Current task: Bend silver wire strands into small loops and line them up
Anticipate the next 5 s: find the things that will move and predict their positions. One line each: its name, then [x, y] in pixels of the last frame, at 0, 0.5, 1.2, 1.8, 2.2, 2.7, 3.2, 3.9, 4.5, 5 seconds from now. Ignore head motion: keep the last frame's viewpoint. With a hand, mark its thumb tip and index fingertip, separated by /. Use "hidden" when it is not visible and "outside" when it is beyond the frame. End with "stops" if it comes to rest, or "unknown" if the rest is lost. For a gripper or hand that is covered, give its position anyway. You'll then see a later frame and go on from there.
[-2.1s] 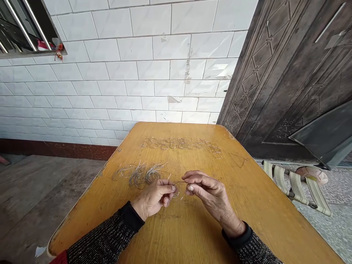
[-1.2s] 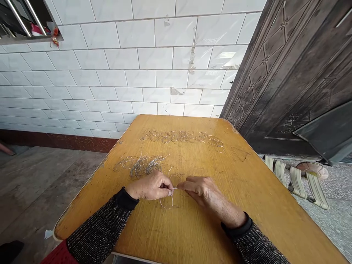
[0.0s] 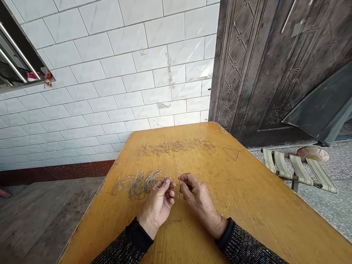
small coil of silver wire: [173, 194] [173, 193] [173, 194] [173, 195] [174, 196] [175, 196] [174, 196] [181, 198] stops
left hand: [171, 180]/[169, 181] [173, 182]/[173, 184] [177, 182]/[176, 183] [177, 186]/[176, 190] [178, 189]/[176, 195] [179, 189]/[177, 196] [173, 183]/[173, 190] [180, 194]/[180, 197] [179, 192]/[179, 194] [180, 192]/[180, 198]
right hand: [182, 183]/[179, 182] [180, 184]/[178, 183] [181, 186]/[177, 184] [185, 183]/[179, 181] [184, 187]/[177, 189] [185, 189]/[180, 192] [175, 191]/[177, 192] [178, 183]/[184, 191] [177, 188]/[182, 193] [176, 188]/[183, 195]

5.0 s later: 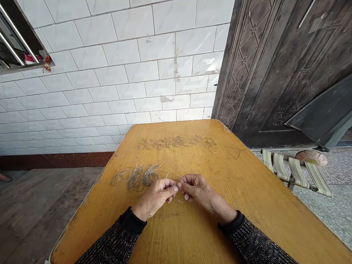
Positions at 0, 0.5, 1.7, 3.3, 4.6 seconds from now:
small coil of silver wire: [179, 194] [181, 199] [175, 187] [172, 187] [172, 190]
thin wire loop: [175, 178] [175, 181] [170, 174] hidden [141, 146]
left hand: [180, 187]/[179, 192] [180, 191]/[179, 196] [175, 182]/[175, 183] unknown

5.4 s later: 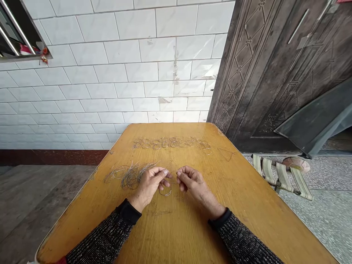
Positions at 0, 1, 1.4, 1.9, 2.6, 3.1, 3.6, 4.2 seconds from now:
thin wire loop: [172, 177] [173, 175] [173, 169] [171, 162] [174, 169] [174, 168] [176, 168] [177, 172]
left hand: [168, 171]/[170, 176] [171, 176]/[172, 175] [173, 176]/[173, 181] [168, 172]/[169, 172] [169, 175]/[174, 177] [170, 174]/[171, 176] [171, 175]/[172, 177] [175, 180]/[174, 188]
right hand: [177, 172]/[179, 178] [179, 168]/[179, 173] [177, 172]/[176, 177] [182, 169]/[183, 174] [178, 180]/[176, 181] [178, 174]/[177, 178] [177, 173]/[177, 179] [174, 176]/[176, 181]

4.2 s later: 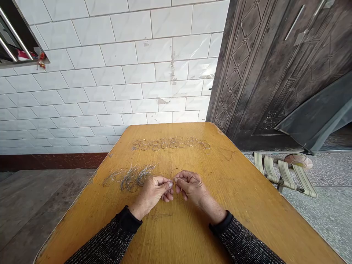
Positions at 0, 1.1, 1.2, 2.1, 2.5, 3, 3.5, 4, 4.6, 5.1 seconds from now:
small coil of silver wire: [169, 191] [167, 192] [167, 192] [170, 192] [170, 193] [175, 207] [170, 195] [173, 187] [170, 186] [167, 185]
thin wire loop: [177, 174] [172, 173] [172, 172] [173, 178] [172, 178] [178, 186] [175, 179] [180, 174] [176, 172] [173, 170]
left hand: [175, 182]/[174, 190] [168, 177]/[167, 183] [167, 177]/[167, 184] [170, 184]/[166, 188] [171, 186]/[166, 189] [177, 198]/[174, 203] [171, 184]/[172, 192] [176, 180]/[173, 179] [173, 171]/[169, 174] [171, 171]/[169, 176]
right hand: [174, 178]/[176, 183] [171, 183]/[172, 183] [172, 183]/[173, 184] [181, 179]/[178, 173] [181, 179]/[177, 179] [181, 174]/[182, 181] [178, 174]/[182, 179] [183, 167]/[183, 173] [182, 170]/[182, 172] [181, 170]/[178, 174]

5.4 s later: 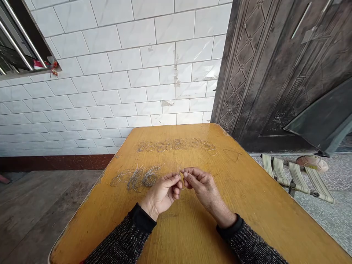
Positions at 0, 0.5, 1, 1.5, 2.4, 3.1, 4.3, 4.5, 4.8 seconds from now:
small coil of silver wire: [176, 187] [174, 191] [173, 192] [174, 191] [172, 192] [181, 197] [170, 190] [170, 191] [172, 193]
thin wire loop: [178, 169] [175, 167] [174, 170] [175, 173] [170, 173] [184, 180] [171, 169] [170, 171] [171, 173]
left hand: [181, 177]/[180, 179] [179, 172]/[177, 173] [179, 175]/[176, 179] [181, 178]/[178, 183] [175, 174]/[173, 178] [188, 187]/[188, 192] [176, 173]/[175, 178] [176, 175]/[173, 183] [177, 178]/[172, 186]
right hand: [184, 173]/[182, 176] [180, 173]/[182, 180] [184, 178]/[181, 183] [186, 181]/[186, 188] [177, 187]/[177, 191] [185, 172]/[188, 186] [170, 188]/[175, 196] [169, 190]/[172, 198] [172, 193]/[175, 203]

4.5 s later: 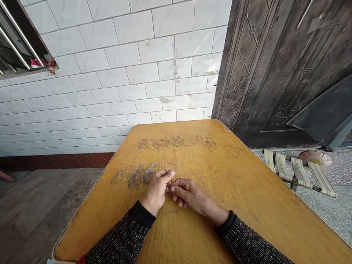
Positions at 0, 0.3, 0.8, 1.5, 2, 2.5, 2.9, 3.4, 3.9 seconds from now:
left hand: [176, 172]/[173, 180] [177, 175]/[173, 182] [176, 172]/[174, 174] [177, 175]/[176, 171] [175, 173]/[176, 171] [170, 166]/[176, 167] [169, 166]/[173, 166] [168, 166]/[172, 164] [157, 162]/[170, 166]
right hand: [170, 187]/[172, 194] [173, 190]/[175, 199] [176, 179]/[175, 192] [177, 179]/[182, 189] [177, 179]/[182, 188] [177, 179]/[182, 188] [177, 177]/[182, 187] [181, 174]/[184, 183] [175, 183]/[178, 191]

